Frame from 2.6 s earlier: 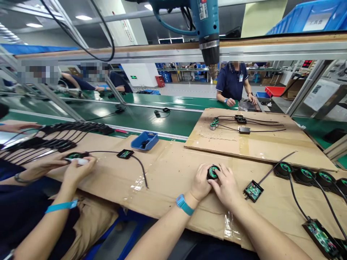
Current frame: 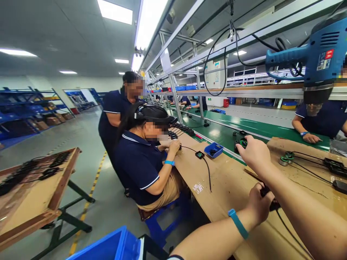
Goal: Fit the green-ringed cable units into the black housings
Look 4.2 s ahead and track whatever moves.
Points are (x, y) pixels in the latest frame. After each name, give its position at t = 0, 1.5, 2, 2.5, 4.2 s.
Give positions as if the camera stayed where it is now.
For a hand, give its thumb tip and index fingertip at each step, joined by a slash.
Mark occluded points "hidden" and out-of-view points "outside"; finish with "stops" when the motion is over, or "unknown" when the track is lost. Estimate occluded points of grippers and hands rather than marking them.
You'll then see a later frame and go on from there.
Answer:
green-ringed cable unit: (243, 142) (232, 164) stops
black housing: (240, 145) hidden (232, 167) stops
left hand: (276, 196)/(271, 194) outside outside outside outside

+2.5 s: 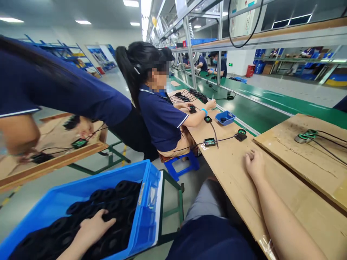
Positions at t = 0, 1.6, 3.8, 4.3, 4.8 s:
black housing: hidden hidden (235, 157) (268, 167) (268, 167)
black housing: hidden hidden (238, 172) (271, 181) (271, 181)
left hand: (112, 214)/(106, 213) (110, 219)/(118, 203) unknown
right hand: (247, 155)/(250, 152) (217, 159)/(219, 153) (235, 171)/(235, 152) (286, 152)/(292, 146) (297, 143)/(298, 138)

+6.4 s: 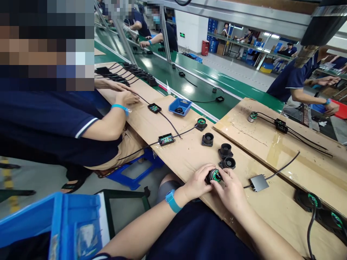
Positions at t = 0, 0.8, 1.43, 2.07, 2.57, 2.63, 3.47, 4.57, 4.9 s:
green-ringed cable unit: (216, 176) (211, 178) (212, 177) (196, 128) (199, 131) (200, 132) (206, 132) stops
green-ringed cable unit: hidden hidden (248, 125) (248, 125) (248, 125) (248, 125) (248, 125) (259, 158) (267, 198)
black housing: (211, 177) (209, 179) (210, 179) (195, 130) (197, 135) (198, 135) (206, 135) stops
black housing: (208, 139) (208, 139) (208, 139) hidden hidden hidden hidden (215, 150) (240, 190)
left hand: (214, 183)/(217, 168) (186, 171)/(191, 155) (171, 176)/(183, 166) (210, 183)/(208, 169) (175, 151)/(174, 149) (176, 152)/(177, 146) (210, 141)/(212, 133) (220, 154)/(215, 145) (241, 200)/(248, 185)
right hand: (215, 180)/(214, 167) (212, 186)/(211, 176) (209, 181)/(212, 173) (191, 124)/(197, 126) (196, 133)/(201, 133) (200, 136)/(205, 135) (215, 144)/(222, 144) (258, 160)/(259, 152) (266, 204)/(268, 190)

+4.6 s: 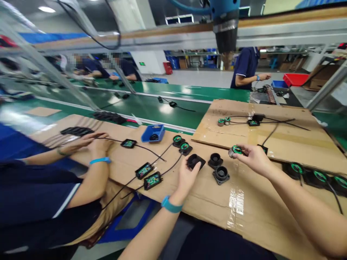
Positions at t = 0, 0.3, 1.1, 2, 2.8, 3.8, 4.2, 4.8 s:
green-ringed cable unit: (236, 151) (253, 187) (233, 178) (236, 176) (219, 161) (192, 147) stops
green-ringed cable unit: (221, 121) (221, 121) (221, 121) (221, 121) (221, 121) (221, 121) (220, 121) (250, 164)
black housing: (195, 162) (231, 189) (228, 181) (233, 179) (213, 163) (194, 150) stops
black housing: (215, 160) (215, 160) (215, 160) (215, 160) (215, 160) (215, 160) (215, 160) (209, 151)
left hand: (201, 163)/(195, 156) (234, 199)/(235, 181) (234, 186)/(233, 172) (240, 203)/(224, 162) (247, 214)/(231, 171) (169, 170)/(159, 178) (178, 168)/(175, 163) (212, 155)/(210, 144)
right hand: (234, 154)/(235, 145) (253, 192)/(253, 177) (234, 184)/(231, 172) (236, 183)/(235, 173) (217, 168)/(225, 145) (188, 145)/(196, 143) (220, 124)/(220, 121) (249, 169)/(250, 154)

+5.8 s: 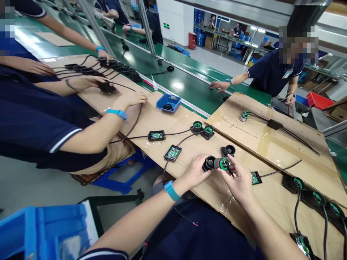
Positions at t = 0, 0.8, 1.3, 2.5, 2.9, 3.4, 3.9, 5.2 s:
green-ringed cable unit: (222, 164) (211, 164) (213, 163) (224, 128) (214, 133) (207, 131) (210, 129) (210, 129)
green-ringed cable unit: (245, 116) (245, 116) (245, 116) (245, 116) (245, 116) (245, 116) (245, 120) (234, 162)
black housing: (209, 164) (207, 165) (209, 164) (221, 132) (213, 136) (209, 133) stops
black housing: (229, 151) (229, 151) (229, 151) (229, 151) (229, 151) (229, 151) (231, 152) (215, 161)
left hand: (211, 169)/(212, 155) (208, 170)/(212, 157) (216, 184)/(209, 154) (217, 173)/(216, 164) (187, 151)/(180, 146) (176, 132)/(171, 129) (228, 157)/(238, 146) (218, 167)/(217, 155)
right hand: (222, 169)/(228, 155) (212, 167)/(213, 158) (211, 168)/(211, 160) (220, 125)/(228, 124) (211, 133)/(216, 134) (235, 116)/(233, 113) (242, 122)/(244, 120) (231, 165)/(235, 156)

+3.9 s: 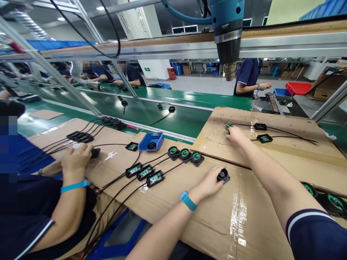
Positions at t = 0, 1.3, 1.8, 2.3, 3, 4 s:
green-ringed cable unit: (229, 133) (228, 188) (204, 192) (202, 193) (210, 182) (193, 152)
black housing: (223, 176) (207, 193) (199, 195) (200, 195) (208, 187) (170, 170)
left hand: (221, 182)/(227, 166) (212, 199)/(208, 185) (202, 196)/(200, 186) (202, 197)/(200, 187) (183, 207)/(182, 180) (232, 202)/(223, 179)
right hand: (227, 136)/(229, 133) (225, 194)/(229, 179) (200, 199)/(203, 184) (201, 200)/(201, 190) (210, 185)/(212, 179) (177, 164)/(186, 147)

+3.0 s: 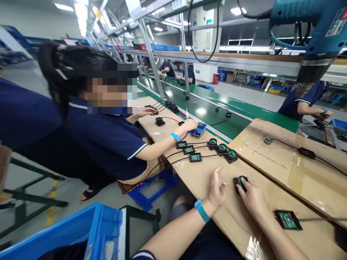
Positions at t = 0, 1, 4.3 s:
green-ringed cable unit: (242, 181) (253, 146) (237, 161)
black housing: (240, 185) (243, 149) (236, 164)
left hand: (224, 187)/(221, 168) (275, 201)/(262, 182) (132, 217)/(127, 203)
right hand: (242, 184)/(243, 180) (248, 148)/(252, 140) (200, 209)/(202, 182)

